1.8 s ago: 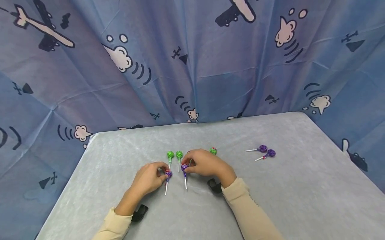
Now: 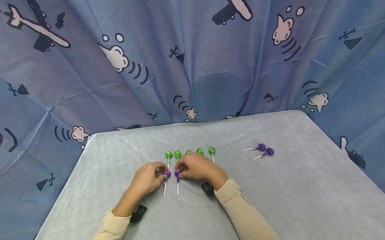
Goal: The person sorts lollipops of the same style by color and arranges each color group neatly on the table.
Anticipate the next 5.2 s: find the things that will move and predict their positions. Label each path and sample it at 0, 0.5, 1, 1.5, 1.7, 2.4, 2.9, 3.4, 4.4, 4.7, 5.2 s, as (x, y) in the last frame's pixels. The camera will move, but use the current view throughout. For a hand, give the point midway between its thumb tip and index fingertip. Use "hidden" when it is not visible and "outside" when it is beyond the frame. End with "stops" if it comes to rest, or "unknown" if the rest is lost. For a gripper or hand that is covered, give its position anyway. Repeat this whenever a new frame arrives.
right hand: (184, 173) (185, 173) (184, 173) (185, 173) (183, 173) (198, 162) (246, 147) (272, 146) (276, 148) stops

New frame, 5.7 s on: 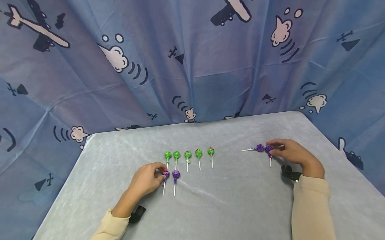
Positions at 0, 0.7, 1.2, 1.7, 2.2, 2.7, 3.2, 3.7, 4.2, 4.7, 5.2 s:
purple lollipop with red wrapper twist: (269, 153) (269, 153) (270, 151) (271, 147) (266, 147) (251, 147) (229, 151) (210, 157) (200, 164) (191, 172) (188, 179)
right hand: (273, 148) (273, 148) (275, 146) (275, 142) (270, 142) (255, 143) (234, 147) (216, 153) (204, 160) (196, 167) (194, 175)

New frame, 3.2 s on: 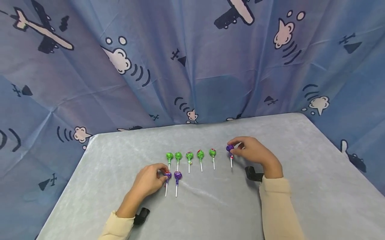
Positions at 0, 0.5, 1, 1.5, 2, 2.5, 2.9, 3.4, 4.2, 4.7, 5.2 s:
purple lollipop with red wrapper twist: (230, 153) (212, 159) (202, 165) (193, 173) (190, 180) stops
right hand: (236, 148) (217, 155) (206, 161) (198, 169) (196, 176) (196, 175) (198, 171) (225, 153) (264, 144) (268, 148) (266, 149)

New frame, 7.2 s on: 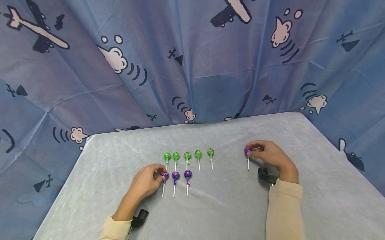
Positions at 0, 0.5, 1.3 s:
purple lollipop: (248, 155) (229, 157) (204, 170)
right hand: (251, 150) (234, 153) (210, 167)

